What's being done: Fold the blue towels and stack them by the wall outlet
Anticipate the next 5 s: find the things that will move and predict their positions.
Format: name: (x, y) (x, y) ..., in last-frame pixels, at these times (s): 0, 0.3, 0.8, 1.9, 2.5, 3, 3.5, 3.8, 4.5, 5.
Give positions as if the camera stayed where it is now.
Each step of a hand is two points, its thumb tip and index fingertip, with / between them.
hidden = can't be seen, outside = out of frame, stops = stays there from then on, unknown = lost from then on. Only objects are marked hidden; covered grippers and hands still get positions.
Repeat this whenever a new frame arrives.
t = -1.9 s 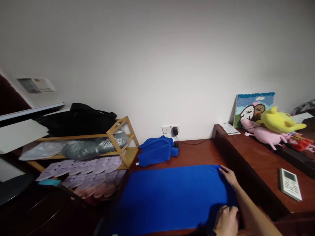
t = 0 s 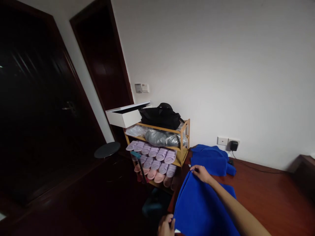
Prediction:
blue towel: (204, 206) (211, 216) outside outside (246, 226) (234, 224) (236, 224) (235, 221) stops
left hand: (172, 218)/(175, 217) (173, 202)/(175, 199) (211, 192)/(214, 184) (228, 173)/(228, 173) (231, 201)/(231, 192) (217, 223)/(213, 218) (226, 213)/(223, 197) (227, 213)/(223, 197) (252, 204)/(251, 194) unknown
right hand: (192, 171)/(190, 170) (222, 172)/(219, 170) outside outside/(307, 197) outside (256, 215)/(250, 198) (257, 210)/(256, 199) (254, 204)/(256, 195) stops

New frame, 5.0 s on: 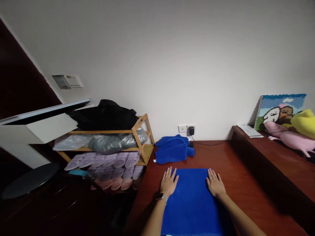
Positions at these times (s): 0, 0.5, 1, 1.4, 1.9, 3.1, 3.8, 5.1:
right hand: (207, 178)/(208, 170) (207, 177)/(208, 168) (207, 177)/(209, 169) (207, 178)/(209, 170) (208, 185)/(210, 176) (213, 202)/(214, 189) (213, 202)/(214, 190) (216, 216)/(215, 202)

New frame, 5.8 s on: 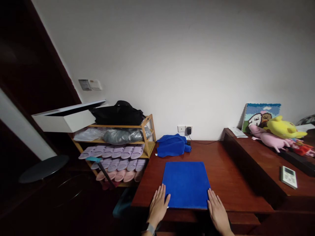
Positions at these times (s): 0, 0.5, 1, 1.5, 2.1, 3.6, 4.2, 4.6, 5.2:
left hand: (169, 196)/(165, 185) (210, 195)/(208, 185) (174, 198)/(169, 186) (174, 196)/(168, 185) (194, 185)/(192, 176) (175, 175)/(172, 168) (174, 176)/(171, 168) (194, 170)/(192, 162) (172, 168)/(169, 162)
right hand: (208, 204)/(207, 192) (208, 203)/(206, 191) (207, 203)/(206, 192) (201, 186)/(203, 178) (203, 187)/(203, 179) (201, 178)/(203, 171) (199, 168)/(201, 163) (199, 168)/(201, 163) unknown

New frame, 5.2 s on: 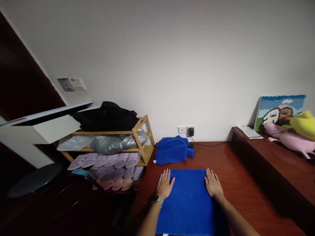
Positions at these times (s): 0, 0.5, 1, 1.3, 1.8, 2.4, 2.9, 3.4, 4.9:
left hand: (173, 178)/(169, 169) (174, 178)/(170, 169) (206, 185)/(204, 174) (182, 184)/(179, 173) (177, 184)/(173, 174) (205, 191)/(201, 179) (176, 193)/(172, 181) (177, 193)/(172, 181) (172, 200)/(167, 187)

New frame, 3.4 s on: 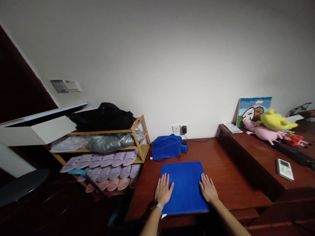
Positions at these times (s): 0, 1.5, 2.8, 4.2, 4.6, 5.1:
left hand: (173, 183)/(168, 174) (169, 188)/(164, 179) (168, 205)/(162, 193) (166, 206)/(162, 192) (183, 194)/(180, 182) (180, 188)/(176, 178)
right hand: (200, 183)/(202, 175) (202, 188)/(204, 179) (203, 199)/(203, 188) (201, 186)/(202, 177) stops

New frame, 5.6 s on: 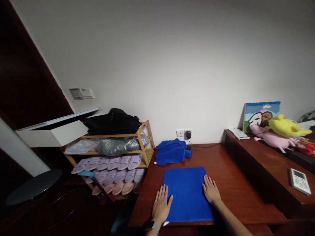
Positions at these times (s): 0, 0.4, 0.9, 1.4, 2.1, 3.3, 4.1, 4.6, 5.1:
left hand: (172, 196)/(167, 186) (193, 186)/(189, 175) (177, 185)/(172, 177) (174, 186)/(169, 178) (201, 175)/(199, 169) (189, 177)/(186, 169) (171, 191)/(167, 182) (202, 201)/(198, 188) (172, 210)/(167, 197)
right hand: (203, 184)/(204, 176) (203, 184)/(204, 176) (203, 184)/(205, 176) (201, 174)/(203, 167) (201, 175)/(202, 168) (202, 179)/(204, 172) (203, 187)/(204, 178) (206, 197)/(207, 187) (206, 197)/(208, 187)

